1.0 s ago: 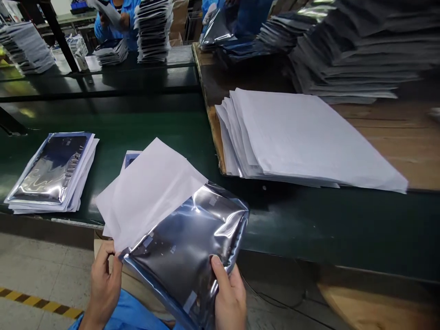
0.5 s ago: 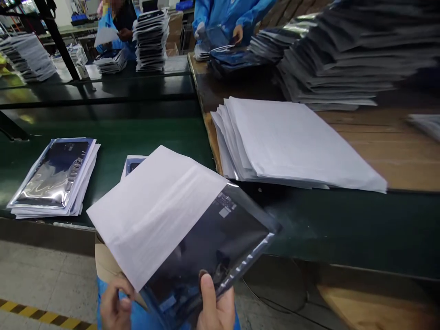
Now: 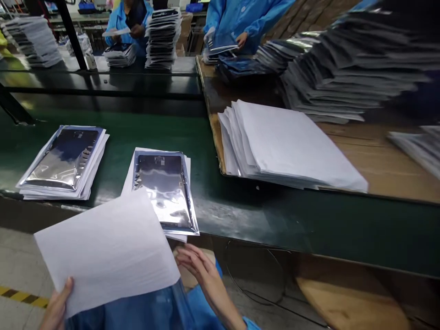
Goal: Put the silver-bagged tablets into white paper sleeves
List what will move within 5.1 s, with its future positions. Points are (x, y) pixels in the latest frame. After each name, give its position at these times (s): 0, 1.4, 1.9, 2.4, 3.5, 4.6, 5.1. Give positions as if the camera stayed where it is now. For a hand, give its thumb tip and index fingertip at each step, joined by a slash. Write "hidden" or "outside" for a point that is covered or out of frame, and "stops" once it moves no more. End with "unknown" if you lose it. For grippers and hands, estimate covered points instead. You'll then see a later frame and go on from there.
white paper sleeve: (109, 252) (116, 286) (80, 289) (317, 104) (301, 139) stops
white paper sleeve: (129, 179) (129, 179) (129, 179) (129, 179) (129, 179) (154, 125) (160, 169)
left hand: (76, 278)/(75, 267) (90, 323)/(87, 307) unknown
right hand: (190, 255)/(181, 249) (145, 279)/(152, 270) (122, 304)/(119, 264) (321, 163)/(330, 145) (182, 193)/(180, 192) unknown

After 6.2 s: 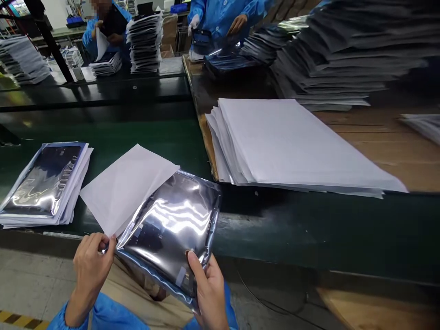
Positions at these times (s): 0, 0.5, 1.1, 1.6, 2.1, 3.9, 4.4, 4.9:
silver-bagged tablet: (173, 234) (170, 230) (170, 236) (173, 233) (156, 258) outside hidden hidden
white paper sleeve: (127, 188) (126, 191) (125, 193) (129, 198) (113, 227) (123, 325) outside (230, 133)
left hand: (113, 236)/(109, 246) (112, 246)/(114, 249) (106, 255)/(110, 257) (120, 262)/(126, 265) (79, 272)/(88, 258) outside unknown
right hand: (192, 253)/(190, 246) (189, 246)/(188, 242) (188, 251)/(187, 246) (188, 251)/(188, 243) (153, 301)/(158, 277) outside (133, 326)/(131, 304) (324, 191)/(305, 170)

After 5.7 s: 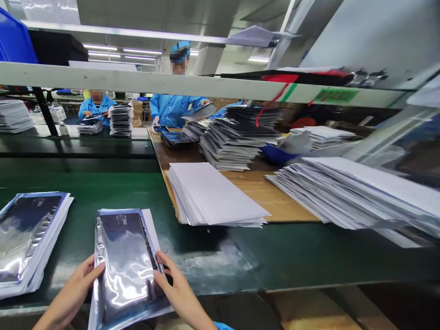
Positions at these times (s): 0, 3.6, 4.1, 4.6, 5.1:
silver-bagged tablet: (127, 266) (160, 304) (152, 325) outside outside
white paper sleeve: (151, 234) (112, 252) (113, 260) (89, 286) outside
left hand: (104, 260)/(110, 251) outside outside outside outside
right hand: (158, 274)/(159, 255) (177, 309)/(175, 303) unknown

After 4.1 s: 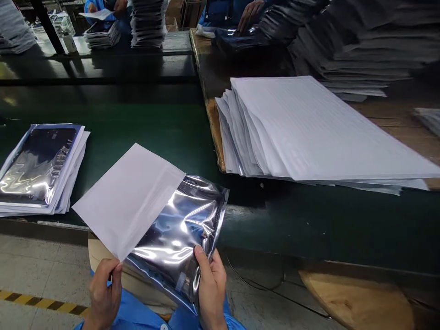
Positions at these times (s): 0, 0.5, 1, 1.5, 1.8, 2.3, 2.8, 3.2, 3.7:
silver-bagged tablet: (167, 251) (158, 263) outside outside outside outside outside outside outside
white paper sleeve: (127, 199) (109, 216) (121, 265) (134, 298) (133, 305) (128, 290) (128, 301) (131, 298) (134, 309)
left hand: (120, 266)/(124, 268) (87, 259)/(95, 252) (85, 300)/(95, 296) outside/(105, 327) outside (86, 270)/(92, 271) (71, 290)/(78, 291) (74, 291)/(84, 290) (83, 308)/(84, 309)

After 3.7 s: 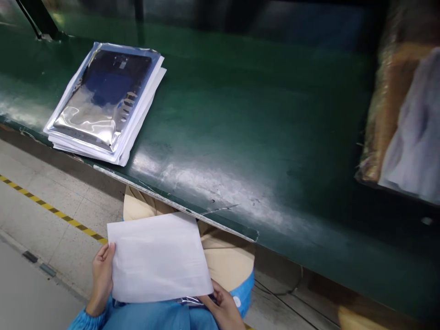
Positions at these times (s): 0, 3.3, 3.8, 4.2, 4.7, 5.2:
white paper sleeve: (158, 258) outside stops
silver-bagged tablet: (105, 98) (105, 98) (78, 94) (149, 136) (197, 165) (225, 154)
stack of bagged tablets and white sleeves: (108, 110) (108, 110) (79, 116) (147, 156) (188, 181) (140, 182)
right hand: (195, 291)/(192, 279) (409, 237)/outside unknown

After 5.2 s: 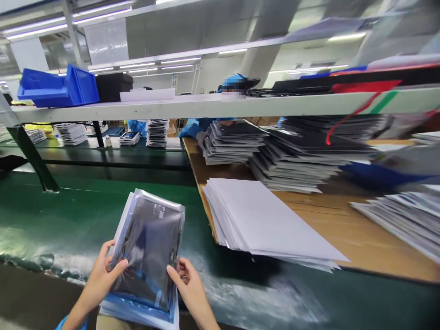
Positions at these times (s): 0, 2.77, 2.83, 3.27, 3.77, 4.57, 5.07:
silver-bagged tablet: (148, 252) hidden (189, 299) (183, 301) (179, 308) outside outside
white paper sleeve: (126, 220) (151, 239) (151, 238) (146, 243) (141, 256) outside outside
left hand: (127, 258)/(120, 247) (124, 297)/(127, 300) (123, 298)/(127, 302) (123, 302)/(129, 304) (115, 328)/outside outside outside

